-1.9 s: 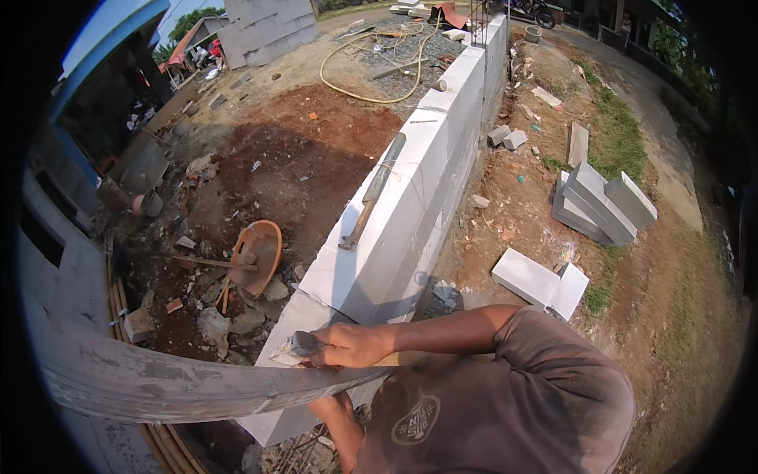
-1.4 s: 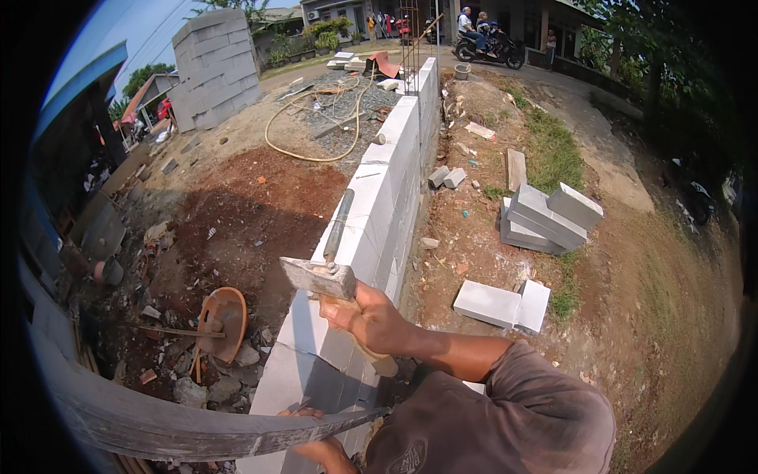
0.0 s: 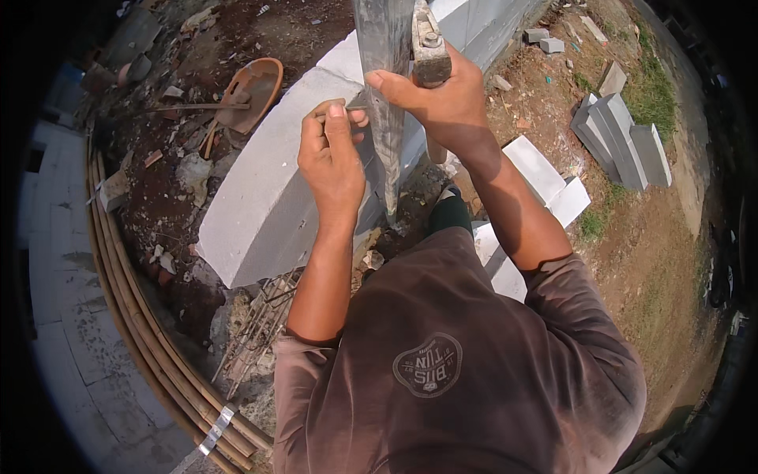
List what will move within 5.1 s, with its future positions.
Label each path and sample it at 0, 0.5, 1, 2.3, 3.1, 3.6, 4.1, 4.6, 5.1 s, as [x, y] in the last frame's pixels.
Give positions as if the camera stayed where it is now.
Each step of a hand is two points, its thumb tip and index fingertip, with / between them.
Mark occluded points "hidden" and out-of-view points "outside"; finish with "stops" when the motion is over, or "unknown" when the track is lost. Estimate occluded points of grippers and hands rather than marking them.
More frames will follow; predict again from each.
long aluminium straightedge with green tape: [384, 83] [351, 132] [362, 86] [299, 170] [307, 201] [306, 204] [298, 226] [448, 215] [457, 220]
hatchet with wooden handle: [431, 77] [364, 83] [400, 92] [430, 301] [384, 303] [392, 289] [402, 303] [418, 316] [442, 301]
left hand: [331, 112]/[343, 111] [339, 209]/[338, 208] [356, 253]/[356, 259] [369, 218]/[364, 215] [370, 228]/[367, 225] [369, 228]/[366, 223] [392, 237]/[389, 232] [442, 228]/[438, 222] [453, 236]/[449, 233]
right hand: [374, 86]/[387, 65] [336, 98]/[343, 76] [356, 105]/[376, 79] [429, 283]/[430, 280] [379, 300]/[378, 306] [388, 288]/[390, 290] [397, 303]/[400, 305] [413, 321]/[416, 320] [427, 304]/[431, 305]

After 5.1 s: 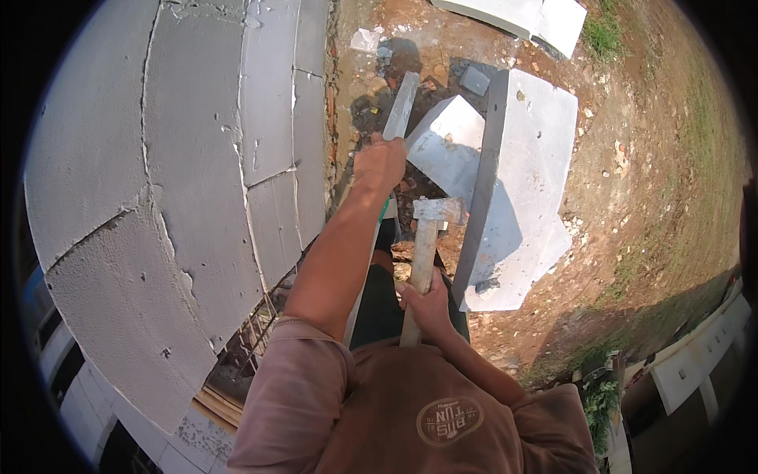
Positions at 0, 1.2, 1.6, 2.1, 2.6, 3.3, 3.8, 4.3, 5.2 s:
long aluminium straightedge with green tape: [394, 128] [444, 178] [434, 195] [399, 285] [402, 288] [433, 198] [437, 199] [444, 169] [429, 221]
hatchet with wooden handle: [423, 263] [440, 252] [471, 251] [500, 140] [502, 138] [481, 131] [482, 136] [487, 141] [465, 198]
left hand: [401, 154]/[394, 151] [423, 184]/[421, 191] [417, 199]/[413, 202] [423, 204]/[420, 210] [424, 210]/[421, 217] [429, 135]/[428, 130] [441, 135]/[442, 131] [452, 149]/[453, 135] [449, 150]/[452, 142]
right hand: [397, 285]/[412, 271] [407, 280]/[420, 265] [458, 273]/[471, 257] [489, 150]/[505, 134] [492, 143]/[506, 131] [484, 150]/[496, 143] [484, 152]/[493, 145] [485, 154]/[496, 148] [454, 210]/[452, 213]

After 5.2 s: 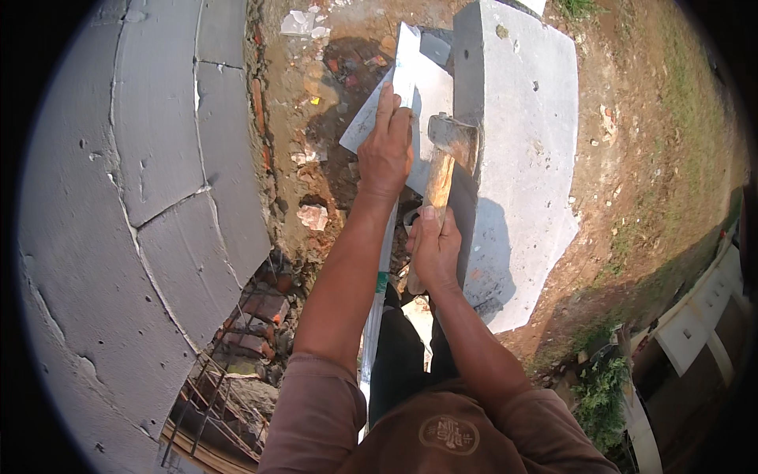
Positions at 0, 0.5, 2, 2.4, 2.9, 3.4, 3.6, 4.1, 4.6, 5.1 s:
long aluminium straightedge with green tape: [388, 231] [388, 236] [305, 366] [357, 366] [351, 433] outside outside hidden hidden hidden
hatchet with wooden handle: [438, 190] [429, 183] [271, 95] hidden [95, 53] [243, 203] [263, 251] [414, 321] [339, 356] hidden
left hand: [406, 124]/[408, 111] [405, 126]/[405, 111] [336, 392]/[325, 363] [302, 415]/[299, 344] outside/[332, 408] outside outside unknown
right hand: [425, 211]/[421, 214] [414, 201]/[415, 206] [218, 112]/[249, 105] unknown

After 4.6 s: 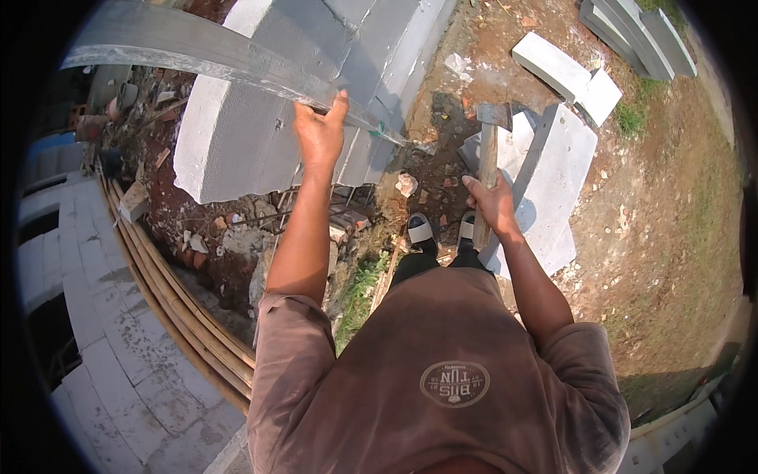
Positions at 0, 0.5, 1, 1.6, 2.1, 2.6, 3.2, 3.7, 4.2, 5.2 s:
long aluminium straightedge with green tape: [272, 73] [316, 69] [275, 99] [262, 92] [276, 81] [229, 58] [277, 100] [277, 114] stops
hatchet with wooden handle: [487, 172] [352, 52] [290, 56] [286, 44] [350, 47] [325, 55] [438, 175] [397, 172] [404, 170] [406, 175]
left hand: [345, 94]/[324, 89] [354, 89]/[321, 79] [283, 103]/[268, 86] [222, 23]/outside [223, 30]/[205, 12] [253, 53]/[218, 15] [195, 65]/[166, 37] [159, 67]/[160, 53] [156, 74]/[157, 63] [154, 71]/[143, 52]
right hand: [466, 179]/[477, 175] [302, 67]/[328, 34] [245, 47]/outside [243, 57]/outside [308, 103]/[337, 74] [291, 102]/[322, 82] [429, 173]/[431, 180] [393, 169]/[389, 177] stops

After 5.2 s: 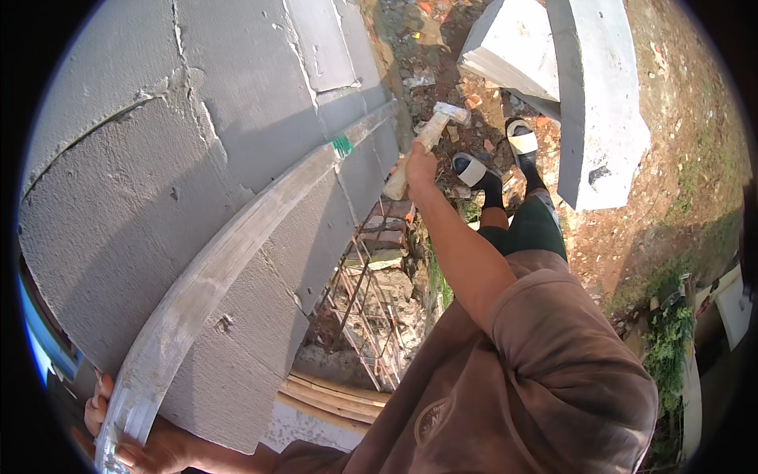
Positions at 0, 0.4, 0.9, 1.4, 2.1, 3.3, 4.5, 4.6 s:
long aluminium straightedge with green tape: [219, 261] [215, 264] [210, 270] [208, 270] [204, 267] [197, 276] [140, 269] [142, 264]
hatchet with wooden handle: [424, 142] [402, 147] [420, 145] [409, 141] [416, 142] [407, 141] [615, 123] [615, 123]
left hand: [108, 434]/[79, 393] [108, 431]/[84, 385] [105, 433]/[85, 379] [110, 435]/[83, 381] [106, 433]/[84, 374] [110, 426]/[87, 375] [120, 366]/[89, 330] [121, 360]/[86, 319]
right hand: [408, 141]/[404, 153] [399, 145]/[398, 158] [415, 141]/[409, 150] [407, 141]/[403, 154] [405, 145]/[404, 156] [398, 144]/[400, 156] [599, 179]/[606, 166] [603, 189]/[610, 178]

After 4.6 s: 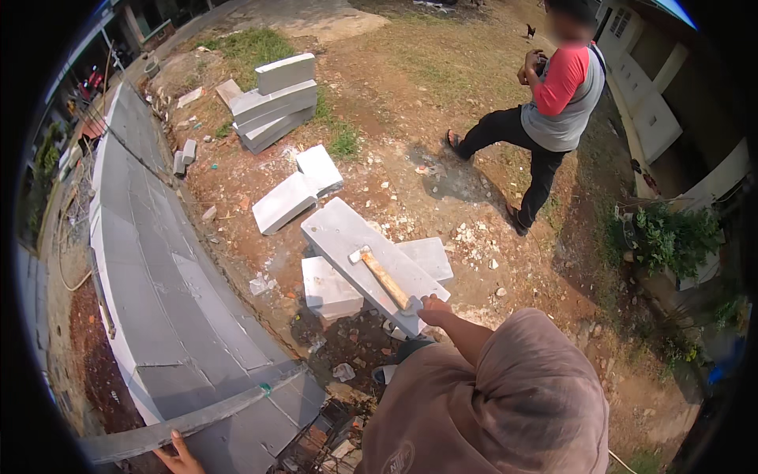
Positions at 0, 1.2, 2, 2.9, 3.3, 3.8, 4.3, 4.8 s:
long aluminium straightedge with green tape: [178, 427] [157, 440] [161, 449] [126, 451] [111, 451] hidden hidden hidden
left hand: [168, 431]/[146, 426] [168, 410]/[164, 416] [172, 414]/[165, 419] [181, 422]/[174, 431] [184, 426]/[180, 435] [231, 437]/[220, 448] [399, 412]/[404, 411] [384, 422]/[391, 416]
right hand: [418, 311]/[423, 300] [390, 318]/[393, 308] [110, 407]/[100, 398] [117, 453]/[116, 450] [128, 455]/[126, 453] [110, 308]/[115, 310] [118, 256]/[123, 260] [155, 254]/[162, 258]

